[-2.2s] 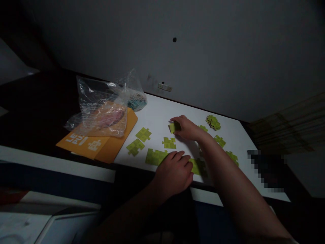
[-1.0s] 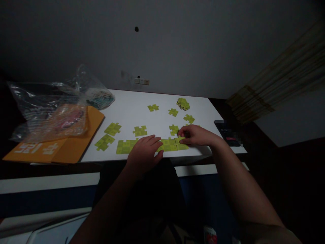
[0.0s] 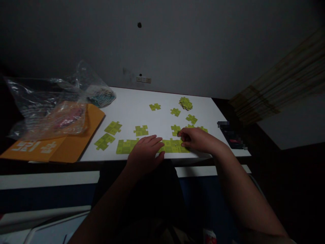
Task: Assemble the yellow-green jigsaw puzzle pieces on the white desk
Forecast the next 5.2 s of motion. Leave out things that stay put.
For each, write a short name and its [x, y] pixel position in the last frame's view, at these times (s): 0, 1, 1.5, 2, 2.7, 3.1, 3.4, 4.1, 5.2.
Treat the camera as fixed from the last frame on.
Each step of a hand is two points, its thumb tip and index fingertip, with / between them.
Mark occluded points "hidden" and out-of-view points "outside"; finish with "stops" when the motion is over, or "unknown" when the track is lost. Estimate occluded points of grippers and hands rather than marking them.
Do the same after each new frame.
yellow-green jigsaw piece: [184, 146] [144, 130] [140, 131] [139, 126] stops
yellow-green jigsaw piece: [155, 106] [155, 106] [155, 106] [155, 106] [153, 110] [172, 126] [186, 137] [153, 113] [156, 111]
left hand: [162, 152]/[164, 146] [163, 154]/[163, 152] [163, 154]/[162, 155] unknown
right hand: [183, 144]/[179, 139] [142, 134]/[139, 127] [143, 136]/[135, 131] [148, 125]/[143, 122] [153, 114]/[153, 103] [171, 125]/[168, 120] [186, 137]/[182, 130] [155, 112]/[154, 108] [185, 135]/[180, 124]

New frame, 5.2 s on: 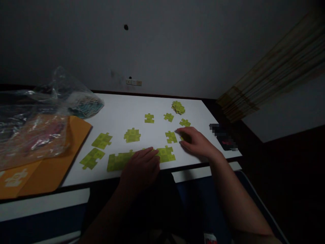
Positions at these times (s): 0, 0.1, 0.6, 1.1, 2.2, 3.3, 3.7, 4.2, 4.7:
yellow-green jigsaw piece: [171, 137] [171, 137] [169, 130] [148, 119] [148, 119] hidden hidden hidden hidden
yellow-green jigsaw piece: [169, 117] [169, 117] [169, 117] hidden [154, 120] [148, 119] stops
yellow-green jigsaw piece: hidden hidden hidden hidden hidden [186, 120] [183, 122] [198, 124] [199, 125]
right hand: [181, 142]/[174, 131] [177, 142]/[172, 130] [171, 131]/[166, 122] [156, 112]/[155, 110] [157, 119]/[155, 115] [189, 115]/[188, 115] [188, 117]/[185, 115] [202, 121]/[197, 119] [202, 136]/[197, 128]

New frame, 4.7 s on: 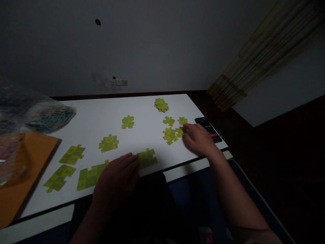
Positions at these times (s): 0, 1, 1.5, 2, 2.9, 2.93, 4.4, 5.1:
yellow-green jigsaw piece: [180, 132] [185, 132] [187, 133] stops
yellow-green jigsaw piece: [170, 136] [170, 136] [175, 143] [178, 143] [183, 141] [183, 141] [183, 141] [181, 144]
yellow-green jigsaw piece: hidden hidden [168, 134] [168, 135] [161, 153] [161, 153] [170, 151] [173, 157]
strip of joined yellow-green jigsaw pieces: [119, 168] [119, 168] [119, 168] [119, 168] [119, 168] [119, 168] [133, 165] [133, 165]
left hand: [135, 169]/[140, 164] [134, 169]/[139, 164] [134, 169]/[140, 164] [134, 169]/[140, 164] [134, 170]/[141, 164] [134, 171]/[141, 164] [154, 176]/[157, 157] [109, 193]/[111, 170]
right hand: [186, 134]/[181, 125] [185, 136]/[185, 131] [175, 148]/[179, 139] [169, 140]/[171, 129] [164, 160]/[159, 157] [164, 160]/[158, 157] [167, 171]/[159, 153] [182, 156]/[184, 143]

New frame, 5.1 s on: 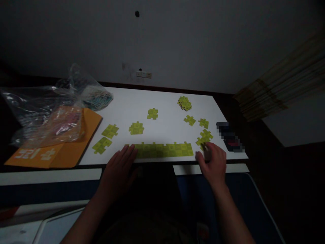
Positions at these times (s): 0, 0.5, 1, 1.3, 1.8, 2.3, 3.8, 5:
yellow-green jigsaw piece: [202, 142] [191, 144] [148, 143] [145, 143] [172, 138] [187, 141] [188, 140] [181, 134]
left hand: [133, 166]/[138, 149] [134, 169]/[138, 154] [136, 167]/[140, 157] [136, 167]/[143, 156] [136, 165]/[139, 155] [189, 176]/[194, 159] [189, 170]/[192, 157] [185, 170]/[192, 156]
right hand: [198, 153]/[202, 143] [197, 143]/[197, 138] [154, 140]/[160, 139] [152, 140]/[157, 139] [178, 137]/[181, 136] [191, 138]/[190, 135] [191, 143]/[188, 135] [191, 132]/[189, 127]

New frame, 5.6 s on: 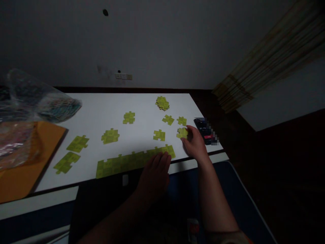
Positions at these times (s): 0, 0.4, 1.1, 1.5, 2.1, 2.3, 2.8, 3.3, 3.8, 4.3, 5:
yellow-green jigsaw piece: [182, 134] [180, 135] [176, 137] [177, 136] [176, 137] [177, 136] [177, 136] [178, 137] [168, 139] [166, 139] [165, 142]
right hand: [183, 138]/[185, 126] [183, 138]/[183, 128] [179, 137]/[180, 129] [179, 137]/[181, 128] [179, 138]/[180, 129] [179, 138]/[180, 129] [179, 138]/[180, 129] [179, 133]/[180, 125] [167, 135]/[167, 128] [165, 135]/[166, 130] [164, 138]/[162, 135]

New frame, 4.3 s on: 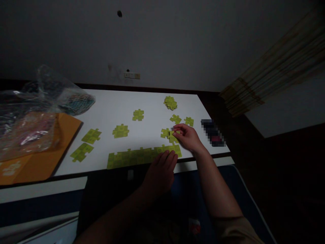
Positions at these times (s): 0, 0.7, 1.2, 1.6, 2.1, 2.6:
yellow-green jigsaw piece: [166, 134] [166, 134] [166, 134] [166, 134] [166, 133] [164, 118]
left hand: [173, 172]/[177, 156] [172, 172]/[179, 155] [175, 172]/[178, 156] [179, 167]/[179, 150] stops
right hand: [172, 133]/[173, 128] [171, 136]/[169, 133] [169, 130]/[165, 127] [168, 131]/[162, 129] [163, 137]/[160, 125] [170, 128]/[165, 126]

